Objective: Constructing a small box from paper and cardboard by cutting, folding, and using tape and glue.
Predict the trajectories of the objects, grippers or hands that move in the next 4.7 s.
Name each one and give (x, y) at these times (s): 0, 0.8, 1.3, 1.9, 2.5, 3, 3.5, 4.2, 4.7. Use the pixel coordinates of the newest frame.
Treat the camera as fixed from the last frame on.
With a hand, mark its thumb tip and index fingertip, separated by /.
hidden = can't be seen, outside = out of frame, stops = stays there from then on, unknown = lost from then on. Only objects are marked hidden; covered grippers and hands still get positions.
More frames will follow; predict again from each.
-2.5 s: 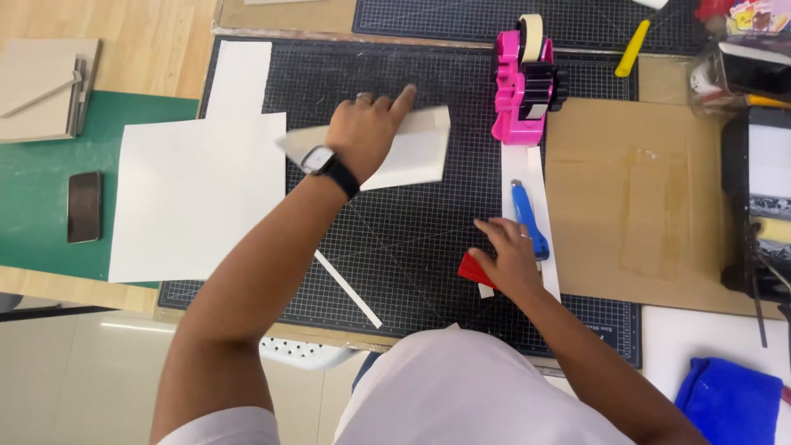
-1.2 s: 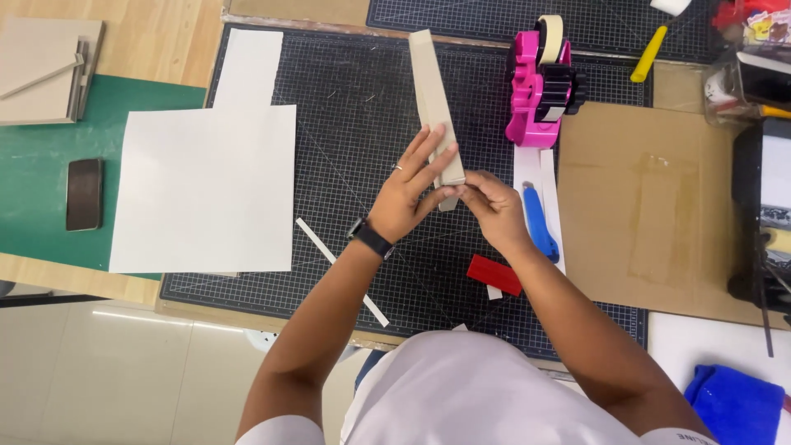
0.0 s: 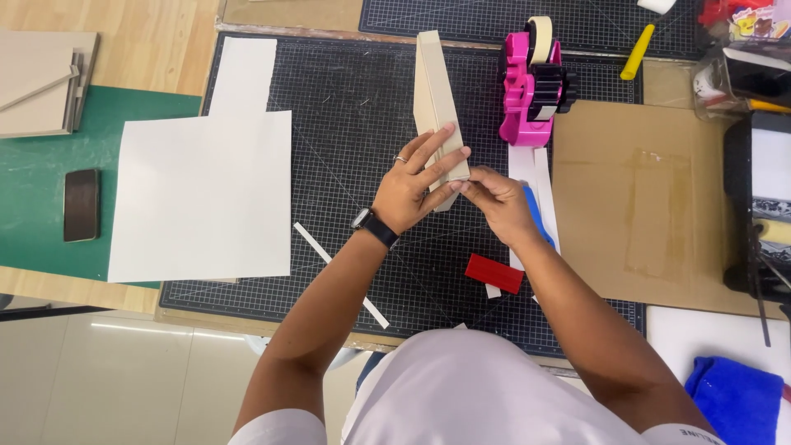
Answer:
shallow cardboard box: (438, 117) (437, 114) (436, 105) (436, 103) (429, 105) (429, 104) (433, 105) stops
small piece of masking tape: hidden (545, 111) (546, 110) (497, 150) (453, 169) (450, 170) (453, 171) (454, 164) (459, 164)
right hand: (462, 185)/(456, 177) (465, 187)/(467, 158) (541, 118)/(552, 111) (512, 151)/(511, 149) (466, 173)/(490, 163) (464, 172)/(489, 162) (465, 184)/(486, 174) (458, 208)/(476, 191) (490, 277)/(495, 261)

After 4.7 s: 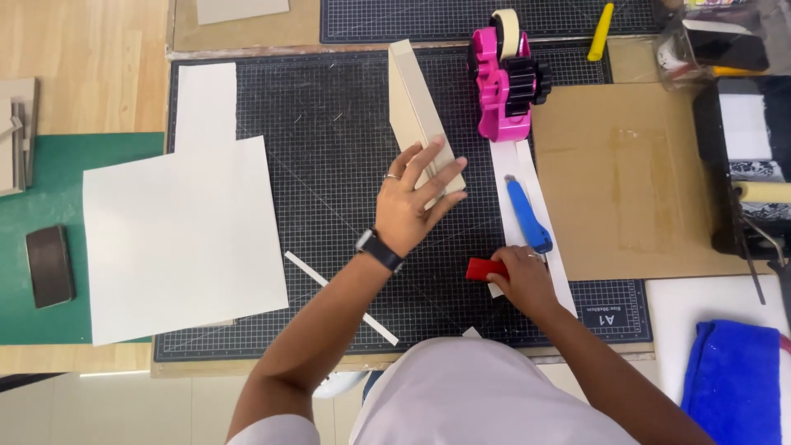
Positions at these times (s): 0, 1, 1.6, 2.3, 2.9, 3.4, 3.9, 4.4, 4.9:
shallow cardboard box: (419, 117) (395, 147) (407, 131) (415, 130) (419, 217) (423, 178) (453, 203) (454, 189) (448, 196)
red plastic scraper: (488, 269) (521, 190) (527, 167) (488, 243) (490, 279) stops
small piece of masking tape: (455, 184) (484, 173) (501, 153) (510, 151) hidden hidden hidden hidden hidden
long thin glue brush: (749, 253) (749, 253) (749, 253) (749, 253) (749, 253) (749, 253) (749, 253) (749, 253) outside
left hand: (468, 193)/(469, 162) (474, 194)/(482, 168) (487, 176)/(499, 152) (507, 174)/(510, 147) (461, 287)/(462, 273) (377, 200)/(322, 164) (460, 209)/(480, 163) (448, 179)/(469, 155) (435, 181)/(465, 157)
right hand: (490, 277)/(493, 260) (516, 192)/(523, 183) (522, 170)/(527, 160) (485, 247)/(491, 231) (468, 193)/(462, 202) (469, 187)/(477, 158) (475, 235)/(483, 175) (770, 281)/(753, 291) outside

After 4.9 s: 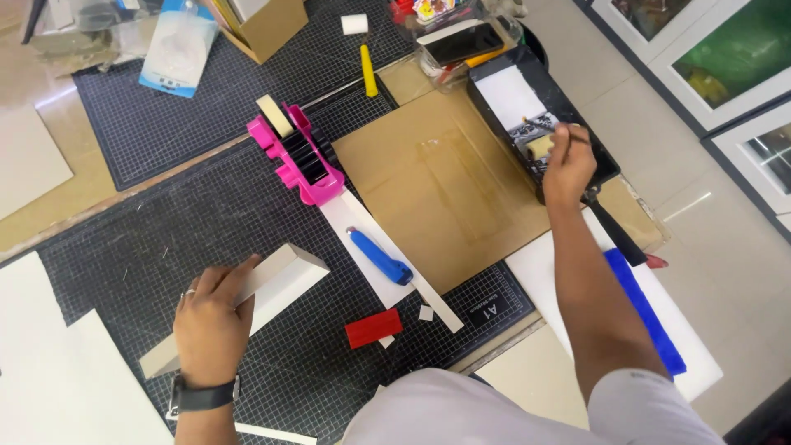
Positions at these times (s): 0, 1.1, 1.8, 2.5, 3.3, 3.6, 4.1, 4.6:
shallow cardboard box: (257, 300) (244, 302) (245, 307) (245, 308) (241, 294) (222, 281) (230, 283) (230, 284)
long thin glue brush: (559, 132) (514, 140) (342, 239) (338, 245) (363, 245) (330, 312) (294, 380) (298, 380)
left hand: (238, 292)/(253, 259) (237, 282)/(233, 280) (241, 291)/(242, 287) (240, 292)/(242, 286) (220, 274)/(221, 275) (192, 247)/(152, 192) (194, 253)/(204, 233) (196, 252)/(206, 232)
right hand: (566, 129)/(554, 129) (512, 125)/(496, 136) (329, 227)/(329, 238) (330, 230)/(330, 244) (375, 220)/(371, 224) (348, 280)/(341, 274) (294, 356)/(286, 356) (304, 354)/(296, 352)

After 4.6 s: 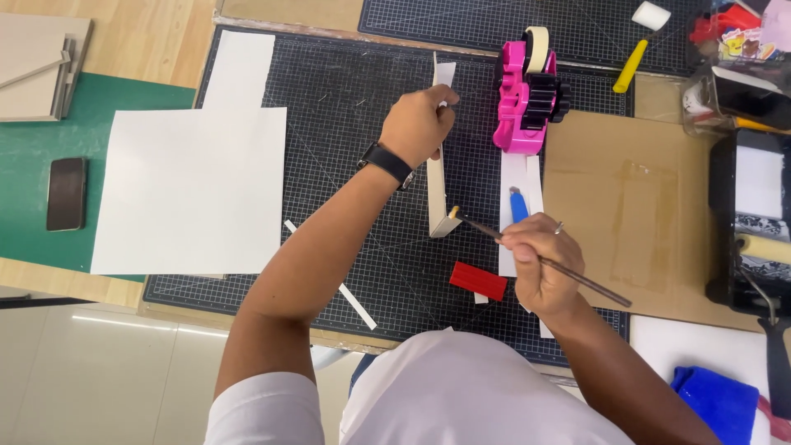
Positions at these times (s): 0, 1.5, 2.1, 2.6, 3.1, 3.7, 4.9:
long thin glue brush: (540, 258) (578, 250) (621, 248) (783, 275) (748, 302) stops
left hand: (439, 113)/(454, 104) (444, 114)/(459, 104) (451, 107)/(464, 71) (424, 119)/(424, 118) (423, 122)/(421, 121) (449, 144)/(448, 116) (436, 131)/(450, 105)
right hand: (523, 246)/(502, 242) (562, 237)/(539, 235) (604, 238)/(586, 235) (774, 268)/(773, 262) (687, 358)/(688, 363) (475, 100)/(509, 68) (568, 235)/(533, 219)

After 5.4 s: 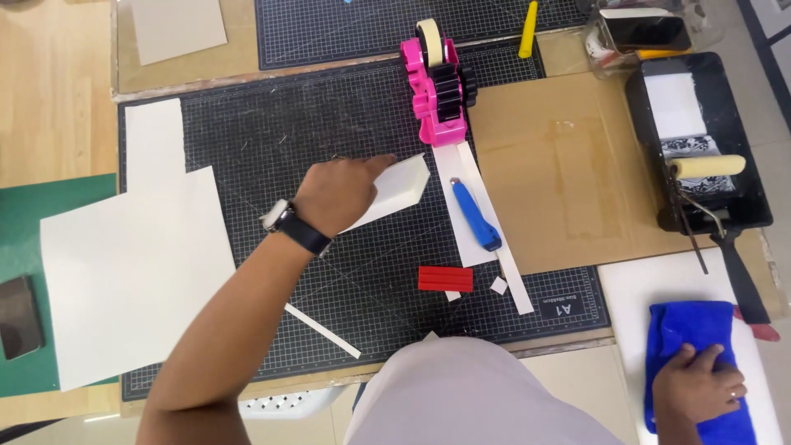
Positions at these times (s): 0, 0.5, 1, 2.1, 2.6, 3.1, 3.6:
shallow cardboard box: (383, 194) (344, 197) (327, 195) (324, 194) stops
left hand: (359, 178)/(391, 155) (402, 165)/(402, 149) (411, 156)/(406, 154) (403, 177)/(408, 163) (403, 182)/(409, 165) (414, 197)/(411, 165) (416, 201)/(411, 170)
right hand: (691, 344)/(723, 344) (637, 295)/(649, 301) (419, 184)/(418, 155) (411, 199)/(416, 175) (412, 201)/(415, 178) stops

